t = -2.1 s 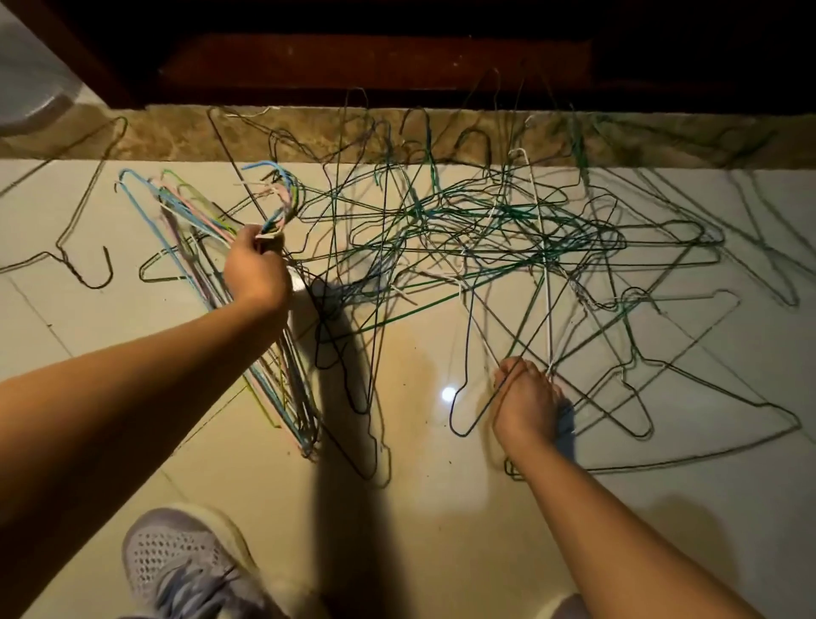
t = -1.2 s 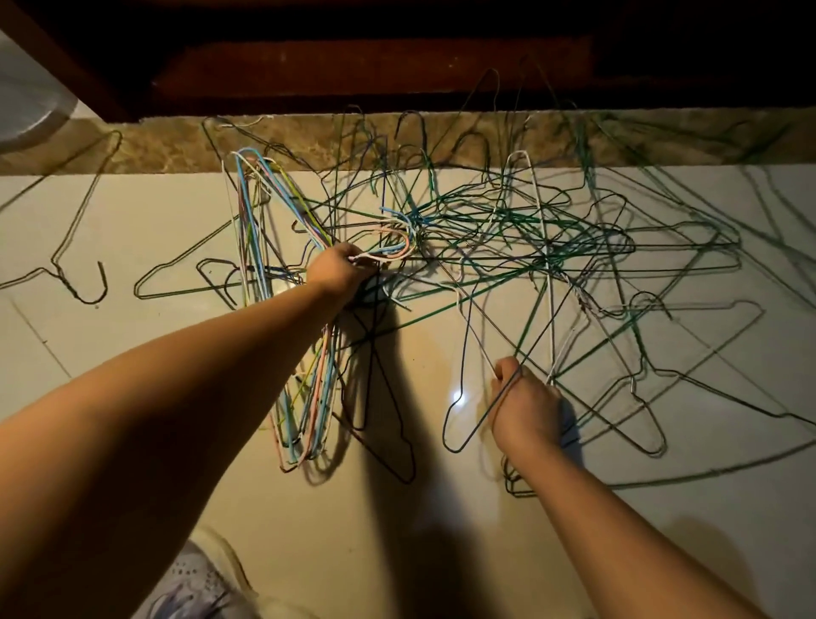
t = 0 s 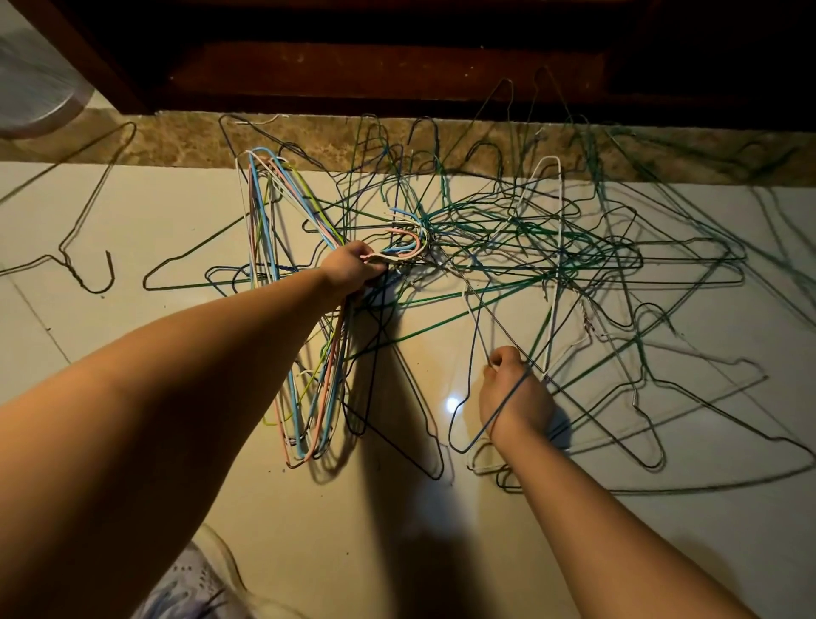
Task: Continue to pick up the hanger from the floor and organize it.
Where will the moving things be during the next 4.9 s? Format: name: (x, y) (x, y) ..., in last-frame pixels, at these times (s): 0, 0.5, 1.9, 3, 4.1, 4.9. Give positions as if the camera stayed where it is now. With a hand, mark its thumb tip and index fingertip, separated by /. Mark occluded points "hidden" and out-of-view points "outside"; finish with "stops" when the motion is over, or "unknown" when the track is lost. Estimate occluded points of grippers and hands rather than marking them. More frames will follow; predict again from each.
bundle of multicolored hangers: (306, 294) (306, 294) (100, 413) (142, 409) stops
white hanger: (525, 304) (534, 292) (522, 283) (532, 283) (538, 289) (541, 344)
left hand: (383, 266)/(378, 262) (383, 268)/(377, 264) (225, 384)/(204, 357) (430, 283)/(433, 270) (395, 285)/(420, 256) (403, 252)/(419, 239)
right hand: (493, 360)/(494, 355) (508, 351)/(507, 352) (435, 386)/(458, 344) (487, 340)/(496, 317) (503, 343)/(494, 337) (539, 398)/(532, 388)

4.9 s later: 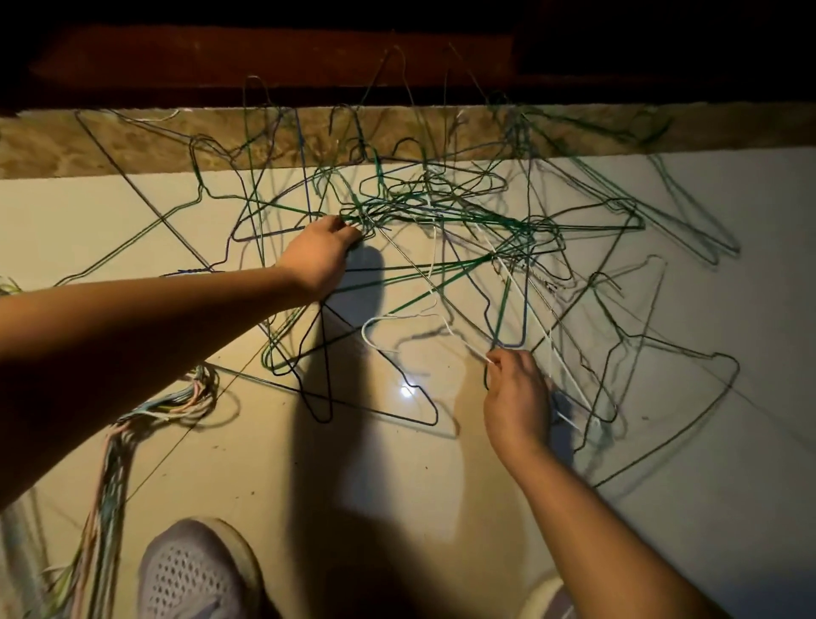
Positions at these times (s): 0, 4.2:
white hanger: (491, 319) (746, 386)
tangle of green wire hangers: (408, 230) (391, 230)
left hand: (345, 247)/(358, 232) (443, 371)/(432, 352)
right hand: (496, 369)/(488, 361) (739, 331)/(700, 342)

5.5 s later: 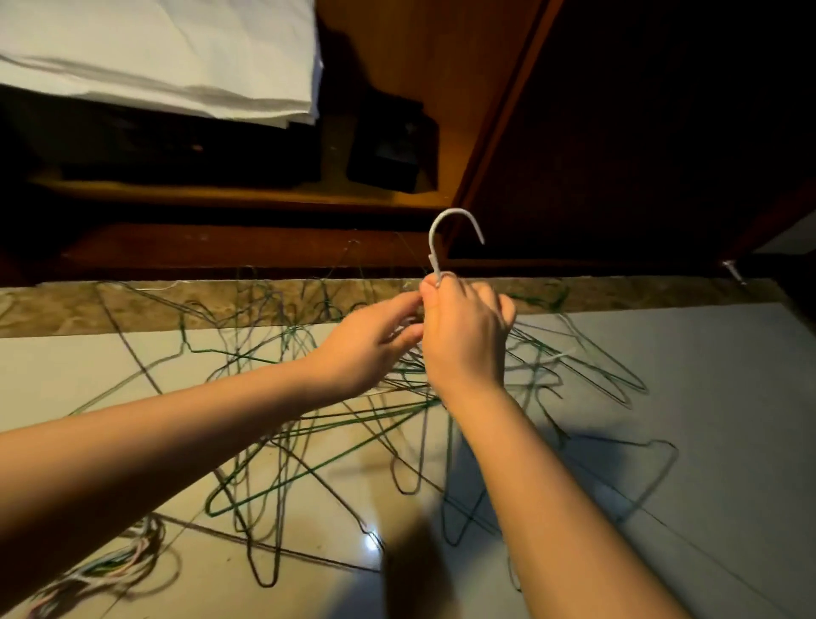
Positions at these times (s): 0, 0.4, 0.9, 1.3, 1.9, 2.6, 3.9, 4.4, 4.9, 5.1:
white hanger: (465, 325) (271, 292) outside outside outside outside hidden hidden hidden hidden
tangle of green wire hangers: (344, 389) (344, 389) (344, 389) (344, 389) (344, 389) (344, 389) (344, 389) (366, 374) (357, 375) (354, 374)
left hand: (433, 324)/(439, 291) (266, 290)/(285, 264) (34, 395)/(68, 356) outside outside/(45, 579) (175, 521)/(154, 506) (431, 421)/(425, 378) (433, 399)/(420, 389) (441, 405)/(442, 396) (433, 415)/(438, 403)
right hand: (425, 282)/(426, 289) (272, 281)/(277, 259) (82, 390)/(74, 332) (196, 462)/(177, 431) (271, 479)/(260, 463) (388, 481)/(387, 452) (428, 479)/(471, 419) (483, 435)/(474, 441) (467, 429)/(462, 431) (490, 434)/(491, 419)

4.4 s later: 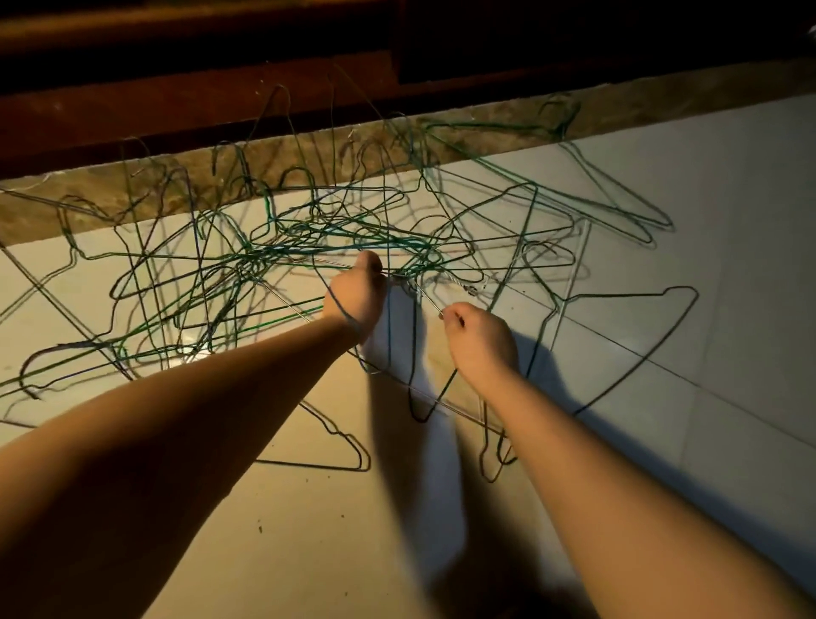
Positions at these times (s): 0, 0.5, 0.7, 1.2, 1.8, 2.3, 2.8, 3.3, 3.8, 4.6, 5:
silver wire hanger: (395, 338) (384, 333) (383, 337) (387, 341) (397, 344) (406, 348) (412, 355) (412, 372) (376, 419) (359, 415) (393, 412)
silver wire hanger with twisted neck: (523, 332) (523, 332) (518, 327) (526, 337) (528, 348) (524, 332) (547, 323) (575, 331) (527, 310) (519, 318) (519, 318)
tangle of green wire hangers: (306, 255) (289, 258) (287, 256) (291, 259) stops
left hand: (389, 272)/(373, 264) (398, 278)/(395, 267) (391, 291)/(391, 277) (398, 290)/(396, 272) (408, 289)/(405, 274) (417, 298)/(411, 290) (411, 294)/(416, 273) (418, 317)/(426, 289) (424, 331)/(437, 332) (374, 297)/(366, 284) (275, 296)/(268, 276)
right hand: (449, 306)/(443, 314) (431, 301)/(427, 305) (464, 304)/(467, 287) (471, 306)/(479, 292) (477, 305)/(492, 293) (504, 283)/(499, 275) (521, 267)/(512, 254) (534, 283)/(521, 274) (478, 269)/(488, 246) (455, 276)/(441, 288) (478, 287)/(465, 283)

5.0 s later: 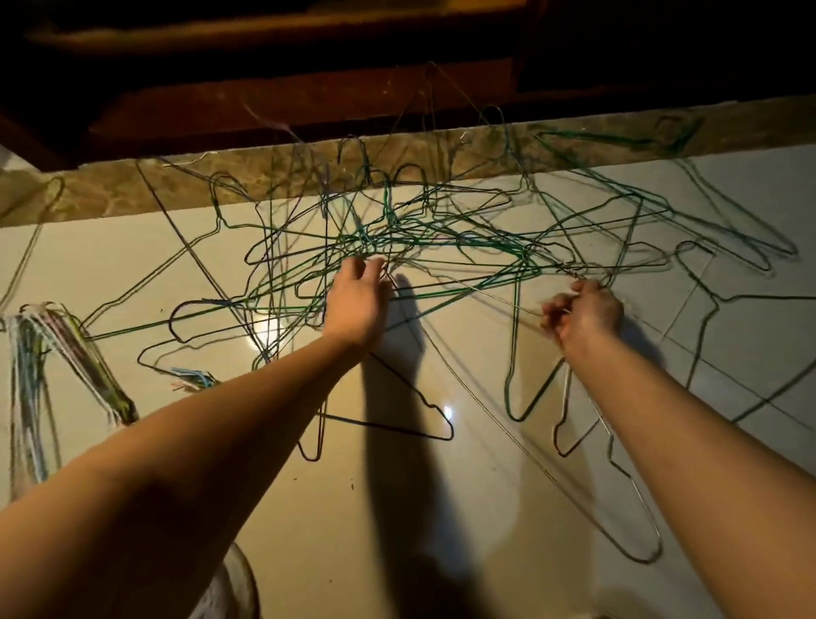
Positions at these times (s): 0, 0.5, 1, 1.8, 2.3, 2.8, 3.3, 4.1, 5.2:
silver wire hanger: (535, 389) (536, 371) (514, 380) (514, 380) (517, 380) (519, 379) (520, 388) (591, 383) (543, 347)
tangle of green wire hangers: (402, 249) (402, 248) (400, 248) (399, 246) (401, 247) (400, 250) (400, 250) (400, 254) (370, 247)
left hand: (386, 278)/(379, 259) (373, 287)/(380, 285) (390, 271)/(370, 256) (392, 285)/(388, 286) (377, 282)/(379, 270) (375, 278)/(359, 258) (368, 291)/(372, 286) (388, 290)/(373, 261) (590, 273)/(612, 268)
right hand: (582, 293)/(572, 288) (583, 273)/(563, 278) (537, 298)/(519, 312) (529, 297)/(515, 305) (530, 293)/(515, 303) (536, 299)/(520, 303) (527, 302)/(513, 312) (611, 287)/(593, 306) (615, 306)/(606, 287)

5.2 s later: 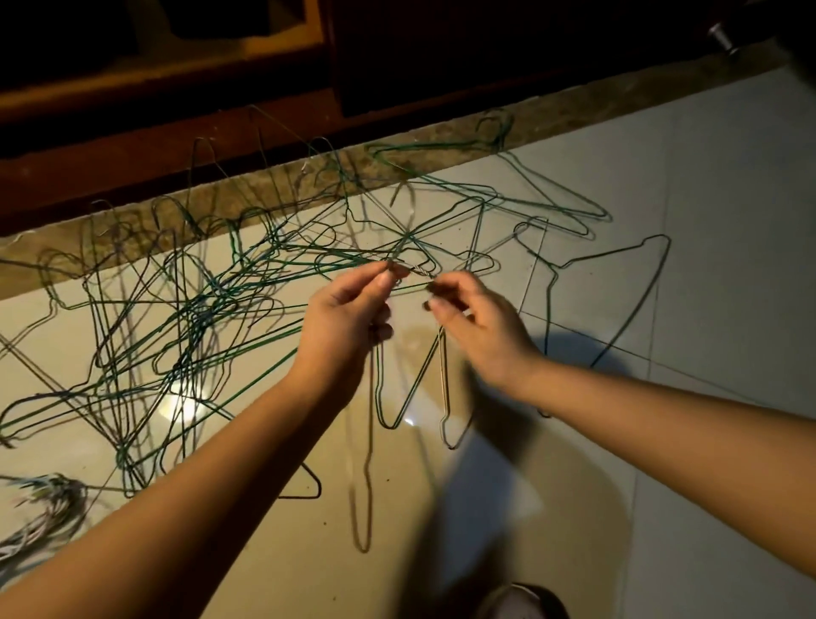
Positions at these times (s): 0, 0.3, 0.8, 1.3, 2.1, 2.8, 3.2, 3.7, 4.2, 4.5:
silver wire hanger: (363, 357) (273, 287) (303, 327) (301, 330) (300, 329) (303, 331) (304, 331) (304, 336) (307, 341) (311, 354)
silver wire hanger with twisted neck: (482, 319) (482, 319) (481, 318) (509, 323) (595, 319) (559, 323) (569, 322) (561, 316) (561, 306) (558, 292)
left hand: (389, 279)/(404, 271) (353, 265)/(355, 265) (381, 280)/(356, 278) (361, 270)/(350, 271) (366, 273)/(342, 270) (367, 281)/(346, 277) (368, 281)/(346, 277) (373, 285)/(349, 278) (376, 291)/(354, 283) (378, 298)/(356, 290)
right hand: (427, 302)/(422, 286) (458, 304)/(458, 316) (438, 314)/(439, 319) (470, 306)/(467, 307) (559, 321)/(551, 316) (522, 297)/(519, 296) (527, 297)/(526, 295) (525, 306)/(515, 303) (520, 293)/(511, 294) (514, 279)/(506, 285)

